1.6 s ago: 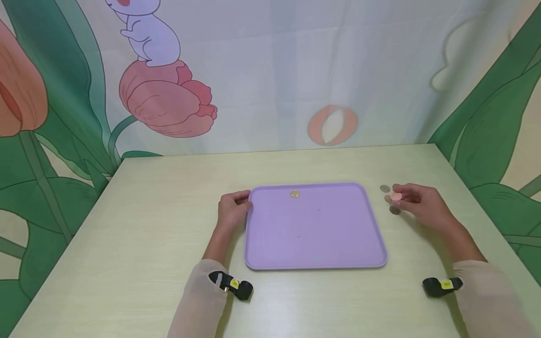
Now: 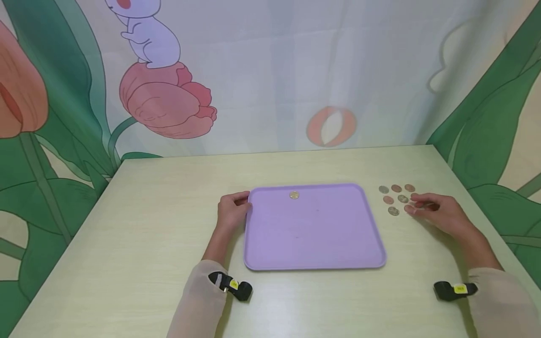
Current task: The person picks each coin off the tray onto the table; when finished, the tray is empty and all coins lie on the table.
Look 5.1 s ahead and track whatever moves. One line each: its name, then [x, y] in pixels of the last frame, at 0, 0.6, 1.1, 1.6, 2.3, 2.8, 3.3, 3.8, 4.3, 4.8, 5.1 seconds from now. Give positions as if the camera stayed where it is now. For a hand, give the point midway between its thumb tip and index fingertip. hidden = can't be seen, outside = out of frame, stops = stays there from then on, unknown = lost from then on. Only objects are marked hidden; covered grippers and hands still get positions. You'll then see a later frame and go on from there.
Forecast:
gold coin: [294, 195] [294, 195] [294, 195] [294, 195] [294, 195] [294, 197] [295, 198] [297, 199] [300, 195] [310, 190] [321, 189]
right hand: [398, 201] [377, 192] [329, 189] [302, 187] [294, 194] [293, 195] [293, 197] [294, 198] [294, 195] [306, 190] [317, 188]

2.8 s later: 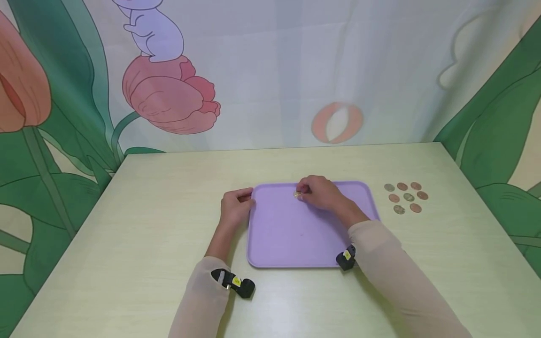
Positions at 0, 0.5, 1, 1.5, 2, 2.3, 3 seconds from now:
gold coin: [298, 194] [299, 196] [301, 197] [304, 193] [314, 188] [326, 186] [382, 189]
right hand: [297, 193] [297, 194] [298, 195] [298, 192] [310, 188] [321, 185] [372, 188]

